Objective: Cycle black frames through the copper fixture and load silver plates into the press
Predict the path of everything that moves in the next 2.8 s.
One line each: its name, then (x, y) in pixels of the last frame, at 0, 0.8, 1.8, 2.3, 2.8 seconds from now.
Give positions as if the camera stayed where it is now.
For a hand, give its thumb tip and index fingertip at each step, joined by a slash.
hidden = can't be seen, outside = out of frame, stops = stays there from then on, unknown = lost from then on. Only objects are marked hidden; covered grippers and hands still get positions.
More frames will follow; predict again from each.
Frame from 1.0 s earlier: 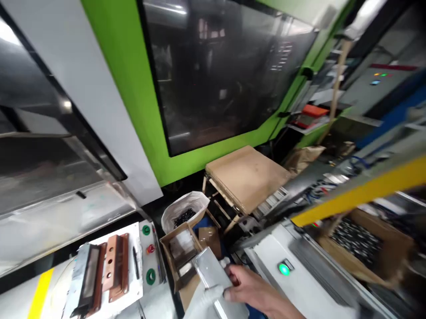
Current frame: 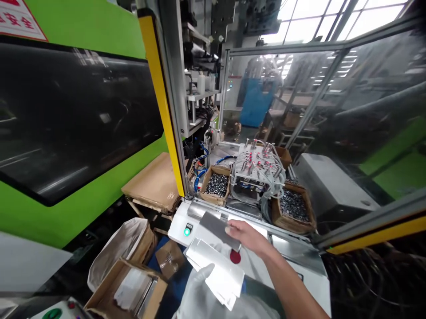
stack of silver plates: (188, 260) (193, 253) (191, 248) stops
silver plate: (219, 230) (202, 229) (202, 207) (202, 211) hidden
right hand: (224, 230)/(222, 234) (205, 230)/(204, 227) (210, 212)/(205, 210) (199, 237)/(198, 228) (208, 218)/(201, 213)

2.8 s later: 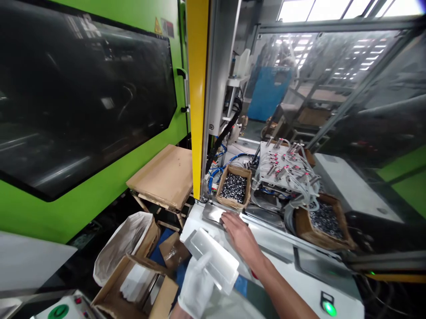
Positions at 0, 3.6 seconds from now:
left hand: (211, 253)/(212, 236) (208, 230)/(206, 223)
right hand: (228, 226)/(219, 219) (239, 224)/(225, 215)

